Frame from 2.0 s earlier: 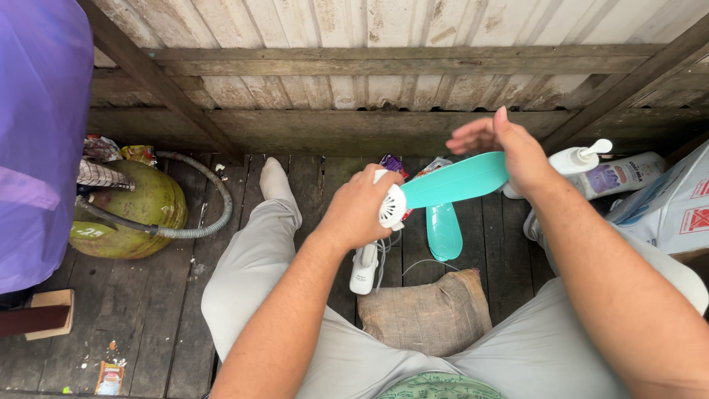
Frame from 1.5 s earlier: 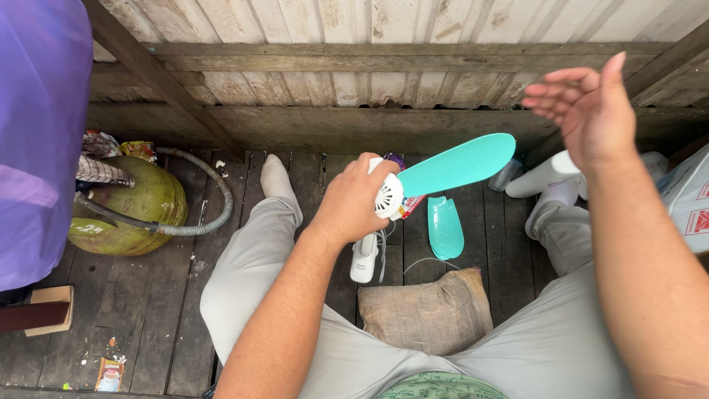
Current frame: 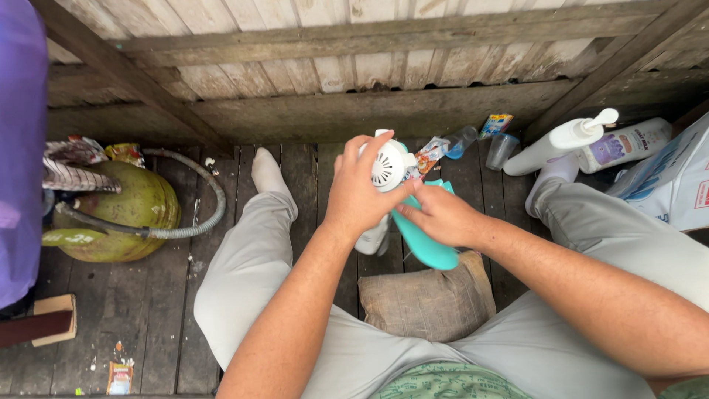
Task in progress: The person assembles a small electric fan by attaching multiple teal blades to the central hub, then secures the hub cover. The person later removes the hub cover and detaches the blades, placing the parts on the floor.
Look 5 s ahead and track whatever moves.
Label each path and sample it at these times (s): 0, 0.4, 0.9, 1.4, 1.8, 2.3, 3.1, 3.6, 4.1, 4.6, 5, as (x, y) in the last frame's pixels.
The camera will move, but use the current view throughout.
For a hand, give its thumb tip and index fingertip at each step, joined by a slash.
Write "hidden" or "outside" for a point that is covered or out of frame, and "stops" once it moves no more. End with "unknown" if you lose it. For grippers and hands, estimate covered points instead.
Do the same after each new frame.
white clip fan body: (388, 167) (389, 175) (388, 180) (387, 178) (380, 170) (379, 166) (369, 159) stops
teal fan blade: (425, 242) (367, 244) (357, 249) (356, 247) (365, 243) (384, 242) (410, 233) (408, 231) stops
teal fan blade: (442, 188) (442, 188) (428, 197) (426, 198) (431, 199) (449, 170) (437, 147) (438, 151) (438, 154) stops
left hand: (411, 186)/(390, 133) (396, 197)/(404, 147) (388, 205)/(394, 153) (384, 201)/(392, 150) (386, 190)/(377, 143) (396, 189)/(377, 141) (396, 179)/(364, 137) (397, 180)/(362, 135) stops
right hand: (398, 210)/(396, 193) (423, 230)/(409, 204) (434, 214)/(452, 195) (441, 216)/(451, 204) (449, 210)/(456, 204) (477, 160)/(472, 151) (473, 125)/(473, 116) (474, 129)/(473, 120) stops

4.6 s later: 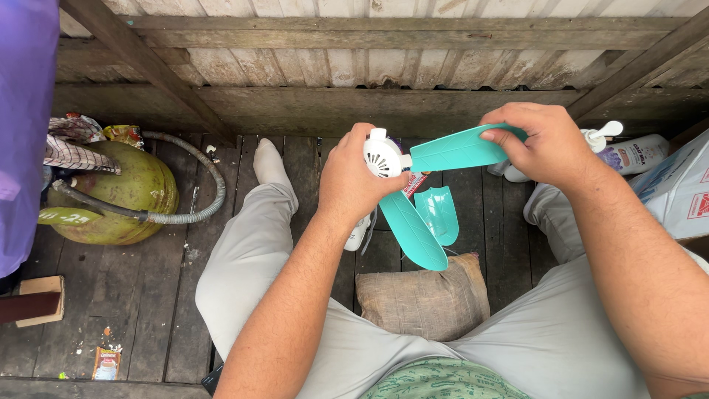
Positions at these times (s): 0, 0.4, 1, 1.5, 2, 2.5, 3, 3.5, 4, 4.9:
white clip fan body: (381, 157) (381, 158) (385, 161) (392, 165) (405, 138) (401, 151) (410, 176) stops
teal fan blade: (413, 231) (412, 230) (419, 219) (428, 229) (434, 219) (419, 242) (439, 264) (444, 268) stops
teal fan blade: (465, 149) (465, 149) (460, 148) (467, 152) (495, 132) (476, 151) (492, 164) (493, 168) (492, 168) (489, 172)
left hand: (409, 180)/(378, 134) (408, 181)/(377, 136) (408, 183)/(378, 131) (416, 190)/(380, 109) (406, 191)/(418, 134) (403, 159)/(417, 135) (417, 198)/(416, 182) (420, 203)/(423, 188) stops
right hand: (486, 135)/(485, 124) (485, 135)/(484, 124) (481, 134)/(482, 125) (488, 135)/(489, 127) (523, 113)/(519, 109) (483, 151)/(492, 123) (468, 198)/(447, 169) (461, 207)/(444, 179) stops

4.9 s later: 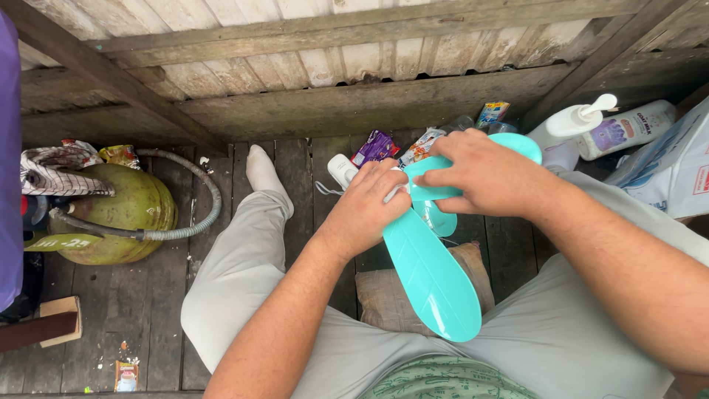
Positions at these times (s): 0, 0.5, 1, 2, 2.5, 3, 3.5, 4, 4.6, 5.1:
white clip fan body: (393, 183) (383, 187) (370, 188) (372, 176) (379, 174) (384, 174) (392, 174) (408, 187) (385, 152) (382, 191)
teal fan blade: (433, 276) (427, 267) (421, 279) (427, 275) (428, 276) (434, 280) (433, 282) (360, 282) (293, 124) (276, 181)
teal fan blade: (471, 170) (453, 172) (460, 167) (466, 156) (472, 157) (479, 159) (489, 156) (528, 129) (366, 54) (336, 87)
left hand: (404, 209)/(403, 198) (398, 215)/(393, 198) (397, 214)/(388, 202) (394, 207)/(391, 197) (404, 208)/(399, 199) (406, 208)/(403, 200) (410, 206)/(406, 199) (430, 202)/(407, 175) (349, 144)/(341, 139) (386, 193)/(394, 149)
right hand: (443, 210)/(423, 184) (457, 183)/(439, 155) (506, 89)/(458, 104) (549, 52)/(487, 87) (532, 74)/(482, 98) (632, 9)/(559, 48) (574, 39)/(501, 76) (420, 204)/(406, 188) (405, 179)/(400, 195) (400, 214)/(400, 224)

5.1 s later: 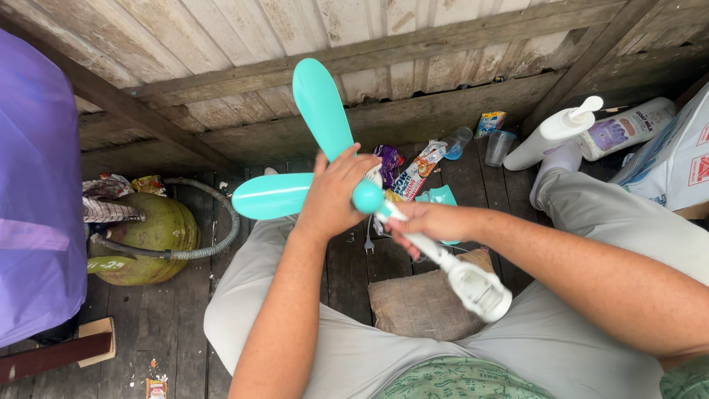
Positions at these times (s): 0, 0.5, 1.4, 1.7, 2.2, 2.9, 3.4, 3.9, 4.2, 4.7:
white clip fan body: (372, 199) (353, 205) (340, 201) (344, 204) (341, 203) (354, 203) (361, 204) (364, 206) stops
teal fan blade: (274, 196) (263, 203) (262, 185) (260, 191) (247, 202) (267, 192) (277, 192) (278, 193) stops
teal fan blade: (322, 109) (266, 105) (272, 102) (278, 102) (264, 90) (300, 93) (323, 98) (329, 102) (334, 105) (332, 110)
teal fan blade with blunt tip: (441, 203) (441, 203) (430, 203) (426, 214) (445, 140) (428, 137) (421, 148) (420, 150) (415, 154) (411, 153)
left hand: (375, 202)/(378, 160) (371, 175)/(351, 168) (361, 179)/(346, 173) (366, 182)/(350, 173) (366, 182)/(345, 172) (383, 191)/(364, 175) (391, 200)/(375, 182) (394, 205)/(376, 186) stops
right hand: (391, 221)/(392, 230) (408, 194)/(399, 198) (425, 218)/(432, 203) (428, 213)/(430, 198) (460, 147)/(461, 134) (432, 154)/(418, 119) (428, 153)/(409, 128) (432, 150)/(408, 132) (435, 152)/(404, 137) (423, 159)/(388, 150)

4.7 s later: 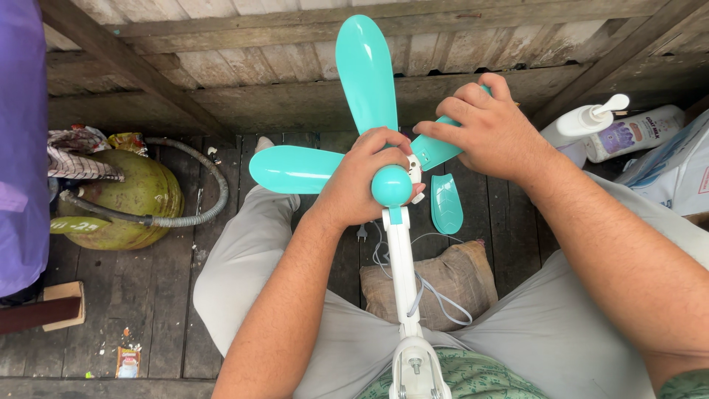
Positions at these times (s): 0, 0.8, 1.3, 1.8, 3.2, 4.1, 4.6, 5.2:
white clip fan body: (393, 192) (387, 190) (385, 192) (374, 190) (375, 178) (350, 170) (352, 168) (357, 170)
teal fan blade: (295, 170) (285, 176) (284, 179) (280, 176) (286, 177) (299, 200) stops
teal fan blade: (367, 75) (348, 74) (342, 75) (330, 83) (326, 84) (283, 101) (292, 102) (299, 103)
teal fan blade with blunt tip: (446, 135) (451, 116) (446, 116) (429, 111) (420, 105) (369, 57) (380, 65) (389, 72)
teal fan blade: (446, 204) (446, 204) (446, 204) (446, 204) (486, 157) (433, 146) (443, 157) (442, 161)
left hand: (423, 196)/(404, 170) (415, 188)/(397, 169) (413, 186)/(396, 168) (400, 184)/(380, 168) (399, 174)/(381, 156) (389, 154)/(352, 142) (385, 148)/(357, 143) (388, 151)/(363, 145)
right hand: (454, 144)/(420, 130) (467, 105)/(461, 100) (462, 98)/(453, 94) (468, 178)/(474, 168) (500, 152)/(485, 140) (432, 174)/(426, 152) (432, 185)/(425, 148) (432, 186)/(426, 154)

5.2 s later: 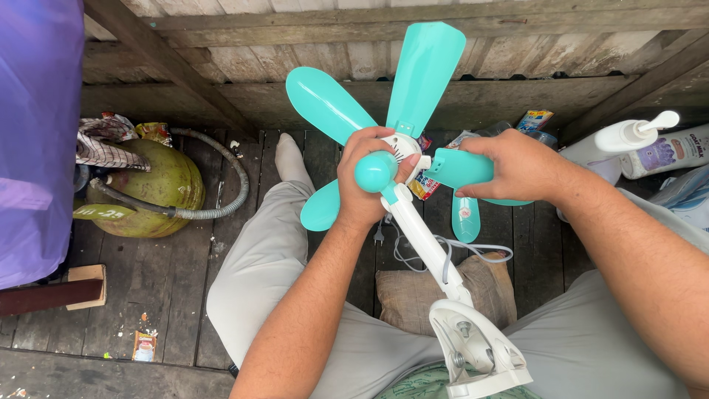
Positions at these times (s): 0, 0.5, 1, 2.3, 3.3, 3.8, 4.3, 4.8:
white clip fan body: (382, 176) (388, 178) (395, 179) (401, 187) (408, 195) (382, 177) stops
teal fan blade: (328, 105) (337, 105) (347, 107) (355, 105) (356, 108) (302, 114) (299, 120) (300, 120)
teal fan blade with blunt tip: (423, 78) (434, 91) (445, 104) (454, 112) (456, 116) (396, 75) stops
teal fan blade: (476, 175) (478, 180) (487, 190) (490, 205) (493, 207) (473, 142) (463, 142) (464, 143)
left hand: (416, 159)/(391, 151) (422, 168)/(400, 160) (429, 176)/(408, 162) (432, 186)/(411, 168) (436, 193)/(415, 176) (408, 159)/(382, 155) stops
right hand: (459, 197)/(454, 163) (459, 203)/(464, 177) (460, 211)/(453, 178) (454, 217)/(445, 193) (448, 217)/(446, 194) (479, 148)/(494, 139) stops

